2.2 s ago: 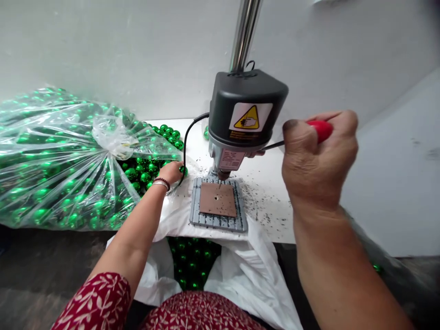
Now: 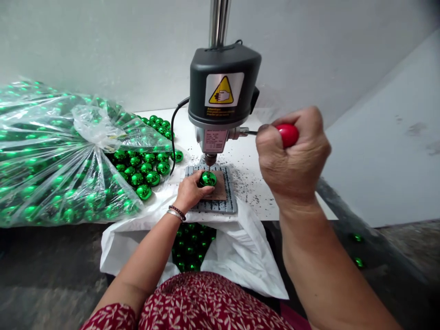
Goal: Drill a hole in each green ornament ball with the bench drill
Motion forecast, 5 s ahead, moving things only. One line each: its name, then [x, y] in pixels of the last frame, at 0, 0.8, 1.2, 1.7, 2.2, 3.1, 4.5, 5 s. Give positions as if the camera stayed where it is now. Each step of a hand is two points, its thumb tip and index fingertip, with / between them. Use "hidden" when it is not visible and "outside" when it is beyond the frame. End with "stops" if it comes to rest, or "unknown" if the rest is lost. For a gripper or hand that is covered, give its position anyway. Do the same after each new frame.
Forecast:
drill feed lever with red knob: [283, 135] [262, 170] [285, 88] [287, 94] [288, 95] [288, 95] [287, 112] [280, 139]
green ornament ball: [208, 181] [208, 180] [207, 185] [187, 267] hidden hidden hidden hidden
green ornament ball: [163, 168] [163, 168] [163, 168] [162, 169] [164, 163] [198, 178] [209, 180] [208, 181]
left hand: [213, 188]/[209, 173] [212, 188]/[208, 173] [212, 193]/[209, 178] [159, 170]/[161, 160] [165, 172]/[162, 159] [199, 178]/[197, 170] [215, 187]/[211, 171] [214, 187]/[210, 172]
right hand: [268, 126]/[273, 132] [252, 163]/[257, 162] [267, 78]/[276, 87] [269, 86]/[279, 90] [266, 86]/[278, 92] [263, 88]/[281, 93] [266, 105]/[280, 110] [262, 134]/[260, 140]

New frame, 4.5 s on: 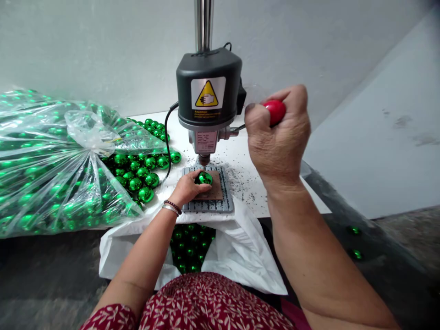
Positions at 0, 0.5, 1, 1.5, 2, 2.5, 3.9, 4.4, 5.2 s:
drill feed lever with red knob: [271, 113] [266, 139] [253, 153] [246, 166] [258, 103] [253, 118] [266, 125] [263, 128] [251, 157]
green ornament ball: [204, 181] [204, 182] [204, 181] [204, 181] [197, 203] hidden hidden hidden hidden
green ornament ball: hidden hidden hidden hidden hidden [158, 175] [197, 179] [204, 181] [204, 181]
left hand: [211, 187]/[206, 171] [210, 188]/[206, 173] [210, 189]/[207, 174] [210, 189]/[208, 179] [199, 209]/[197, 189] [159, 181]/[157, 174] [203, 180]/[196, 170] [209, 189]/[203, 171] [210, 190]/[205, 173]
right hand: [251, 107]/[264, 111] [249, 134]/[247, 140] [250, 141]/[251, 162] [246, 162]/[241, 168] [247, 50]/[238, 67] [259, 67]/[249, 91] [268, 88]/[250, 105] [263, 96]/[249, 113] [252, 143]/[243, 151]

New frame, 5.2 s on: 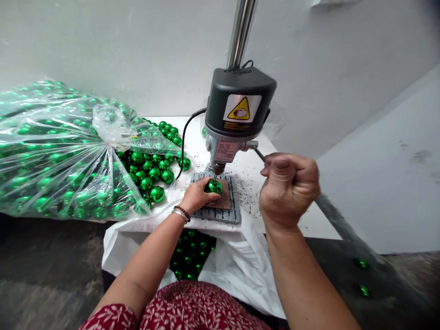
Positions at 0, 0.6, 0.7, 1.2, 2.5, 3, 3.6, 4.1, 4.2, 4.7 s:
drill feed lever with red knob: [275, 171] [293, 130] [292, 130] [289, 134] [298, 140] [301, 138] [295, 90] [299, 138] [295, 151] [276, 172]
green ornament ball: [167, 176] [167, 176] [167, 176] [172, 174] [208, 184] [209, 185] [214, 187] stops
left hand: [219, 197]/[215, 180] [217, 197]/[213, 184] [215, 205]/[211, 189] [171, 180]/[172, 171] [211, 183]/[208, 179] [211, 185]/[207, 180] [217, 189]/[213, 182] [218, 191]/[215, 182] stops
right hand: [280, 158]/[266, 164] [299, 89]/[286, 118] [300, 83]/[288, 112] [298, 95]/[286, 118] [300, 109]/[283, 126] [305, 104]/[283, 125] [277, 64]/[289, 83] [291, 109]/[278, 124] [285, 127]/[275, 128] [276, 159]/[268, 159]

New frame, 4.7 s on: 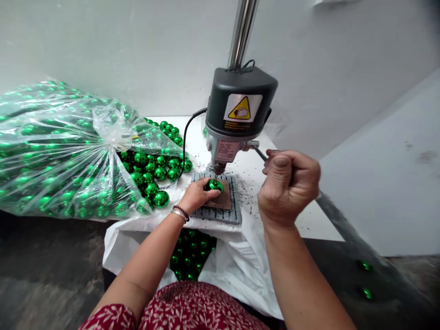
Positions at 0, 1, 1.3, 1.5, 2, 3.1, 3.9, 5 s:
drill feed lever with red knob: [276, 172] [294, 130] [291, 133] [295, 134] [296, 138] [304, 134] [290, 157] [293, 145]
green ornament ball: [214, 187] [202, 215] hidden hidden hidden hidden hidden hidden
green ornament ball: [161, 199] [161, 199] [160, 200] [159, 200] [173, 199] [209, 185] [214, 188] [213, 188]
left hand: [218, 192]/[216, 184] [199, 204]/[196, 190] [163, 198]/[166, 189] [160, 207]/[162, 198] [173, 205]/[177, 193] [213, 188]/[209, 179] [217, 193]/[214, 179] [218, 195]/[214, 184]
right hand: [277, 159]/[268, 159] [292, 90]/[283, 108] [294, 95]/[283, 113] [293, 96]/[284, 115] [296, 100]/[284, 115] [302, 103]/[283, 118] [282, 138]/[276, 143] [289, 122]/[280, 133]

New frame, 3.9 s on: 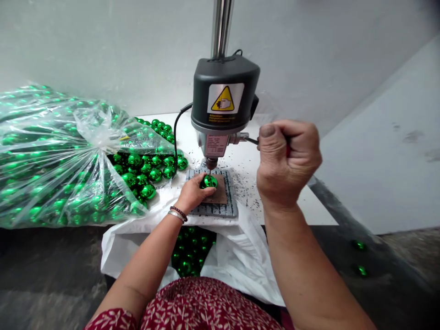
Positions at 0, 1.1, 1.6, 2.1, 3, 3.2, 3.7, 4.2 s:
drill feed lever with red knob: [276, 147] [279, 135] [276, 123] [278, 124] [282, 126] [288, 127] [289, 129] [290, 102]
green ornament ball: [209, 184] [208, 184] [206, 245] hidden hidden hidden hidden hidden
green ornament ball: hidden hidden hidden [174, 172] [193, 178] [199, 179] [224, 193] [250, 205]
left hand: [213, 189]/[209, 174] [213, 190]/[209, 180] [177, 180]/[178, 172] [171, 179]/[175, 168] [194, 178]/[193, 173] [197, 176]/[196, 175] [197, 184]/[194, 173] [248, 216]/[260, 208]
right hand: [267, 128]/[262, 133] [273, 111]/[266, 123] [273, 87]/[272, 106] unknown

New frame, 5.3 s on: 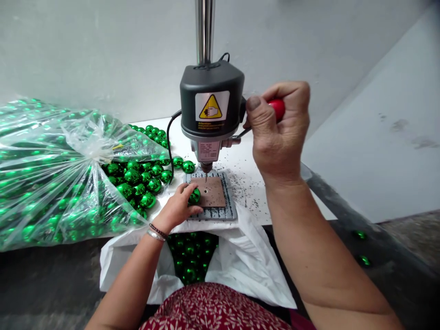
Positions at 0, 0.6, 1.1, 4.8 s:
green ornament ball: [193, 195] [196, 185] [204, 186] [195, 186]
left hand: [197, 204]/[197, 186] [201, 184]/[200, 180] [212, 192]/[208, 180] [197, 190]/[193, 177]

